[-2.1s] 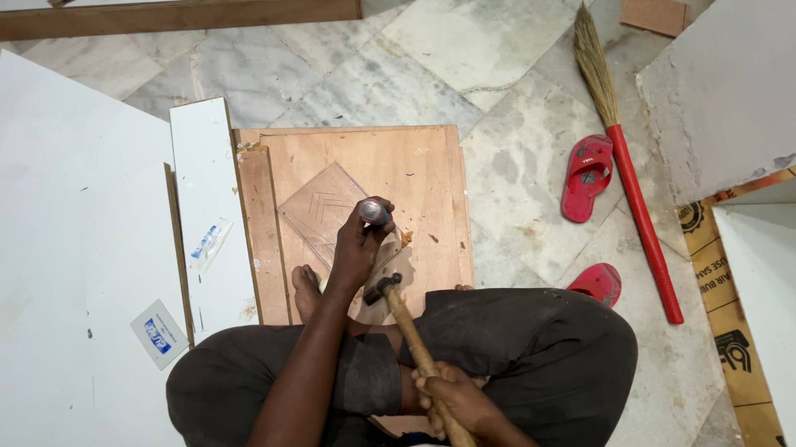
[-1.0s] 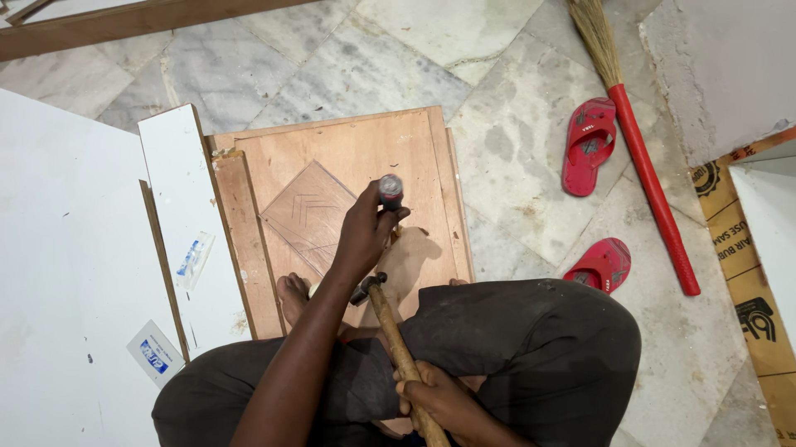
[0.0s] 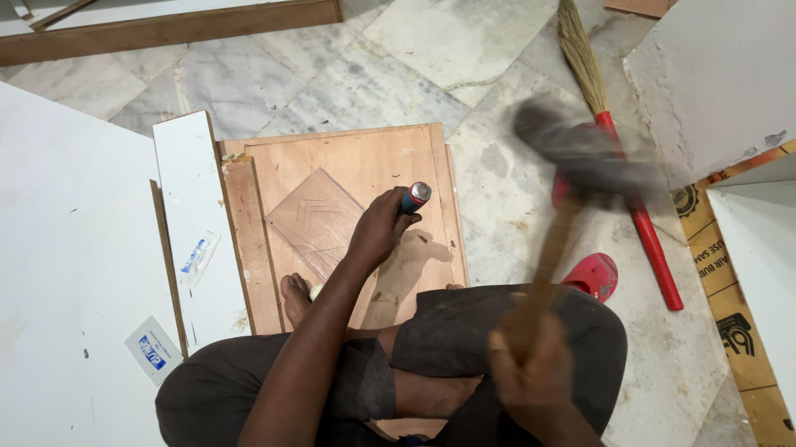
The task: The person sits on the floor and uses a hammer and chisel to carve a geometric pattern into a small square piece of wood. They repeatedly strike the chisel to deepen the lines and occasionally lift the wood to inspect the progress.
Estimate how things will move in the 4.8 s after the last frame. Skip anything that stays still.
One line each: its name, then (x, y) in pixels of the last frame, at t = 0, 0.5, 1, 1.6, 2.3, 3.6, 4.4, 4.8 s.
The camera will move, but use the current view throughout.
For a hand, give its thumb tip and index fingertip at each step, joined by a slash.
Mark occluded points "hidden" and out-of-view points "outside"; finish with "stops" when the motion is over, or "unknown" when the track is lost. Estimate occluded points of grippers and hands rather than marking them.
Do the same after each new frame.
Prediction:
ball-peen hammer with wooden handle: (553, 248) (510, 241) (492, 262) (530, 258) (417, 317) (393, 336) stops
chisel with blue and red handle: (410, 205) (389, 207) (378, 215) (403, 213) (342, 204) (470, 235) (444, 224) (461, 232)
left hand: (418, 218)/(410, 201) (400, 217)/(393, 204) (392, 221)/(387, 209) (406, 226)/(402, 209) (359, 207)/(351, 195) (374, 266)/(387, 224) (350, 226)/(358, 214) (355, 224)/(370, 209)
right hand: (499, 335)/(512, 309) (493, 342)/(504, 302) (483, 336)/(488, 301) (493, 357)/(514, 316) (428, 344)/(419, 346) (482, 256)/(480, 234) (464, 243)/(461, 228) (495, 220)/(483, 225)

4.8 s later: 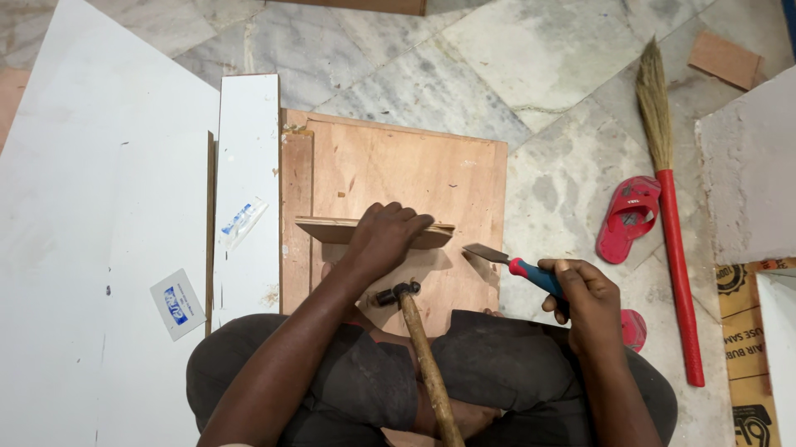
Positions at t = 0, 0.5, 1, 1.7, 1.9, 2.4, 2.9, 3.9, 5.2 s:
ball-peen hammer with wooden handle: (424, 351) (424, 351) (424, 351) (424, 351) (424, 351) (424, 351) (424, 351) (430, 348) outside
chisel with blue and red handle: (520, 267) (490, 256) (493, 231) (560, 210) (548, 205) (536, 187) (516, 166) (516, 186) (513, 156)
small square plywood piece with geometric pattern: (371, 232) (372, 237) (370, 240) (373, 240) (373, 243) (371, 239) (373, 239) (376, 245) (383, 244)
left hand: (408, 233)/(426, 221) (427, 232)/(433, 220) (431, 238)/(441, 217) (439, 231)/(451, 201) (446, 218)/(456, 204) (456, 211)/(463, 210) (455, 213)/(460, 205) (460, 221)/(464, 211) (458, 215)/(460, 206)
right hand: (562, 264)/(545, 265) (471, 266)/(478, 253) (478, 253)/(480, 252) (516, 211)/(513, 210) (504, 208)/(499, 206) (496, 193)/(492, 195) (480, 184)/(476, 180) (419, 356)/(428, 322) (752, 310)/(768, 286)

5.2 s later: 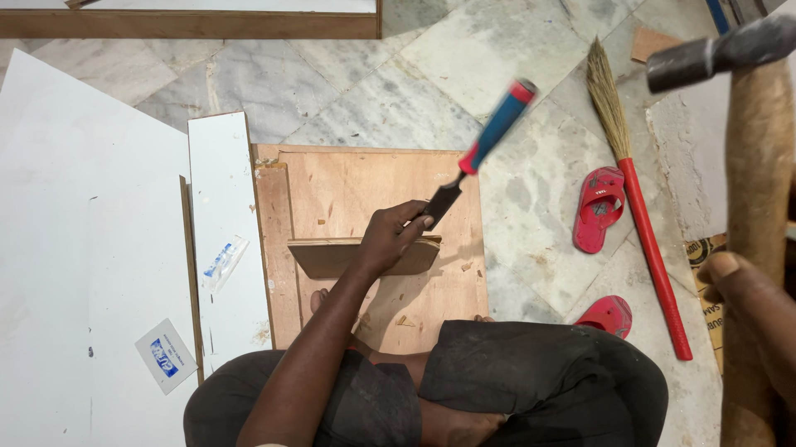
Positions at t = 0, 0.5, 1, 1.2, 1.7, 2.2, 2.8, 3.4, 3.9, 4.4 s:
ball-peen hammer with wooden handle: (759, 199) (639, 248) (631, 255) (665, 252) (588, 283) (434, 348) (424, 348) stops
chisel with blue and red handle: (474, 158) (462, 169) (484, 193) (484, 193) (464, 173) (484, 186) (513, 230) (503, 245) (470, 250) (436, 272)
small square plywood piece with geometric pattern: (362, 257) (359, 258) (357, 259) (357, 260) (357, 258) (358, 256) (355, 243) (356, 185) (342, 188) (344, 196)
left hand: (430, 219)/(431, 211) (428, 225)/(427, 215) (434, 233)/(434, 221) (434, 234)/(434, 222) (426, 221)/(427, 209) (432, 223)/(433, 211) (436, 229)/(426, 228) (426, 172)/(414, 172) (396, 231)/(395, 196) (390, 247)/(390, 207)
right hand: (700, 270)/(711, 247) (625, 300)/(653, 233) (616, 307)/(646, 241) (640, 308)/(680, 237) (573, 329)/(586, 271) (425, 346)/(424, 321) (514, 238)/(510, 230) (493, 241)/(492, 240) (465, 260)/(469, 239) (433, 282)/(434, 264)

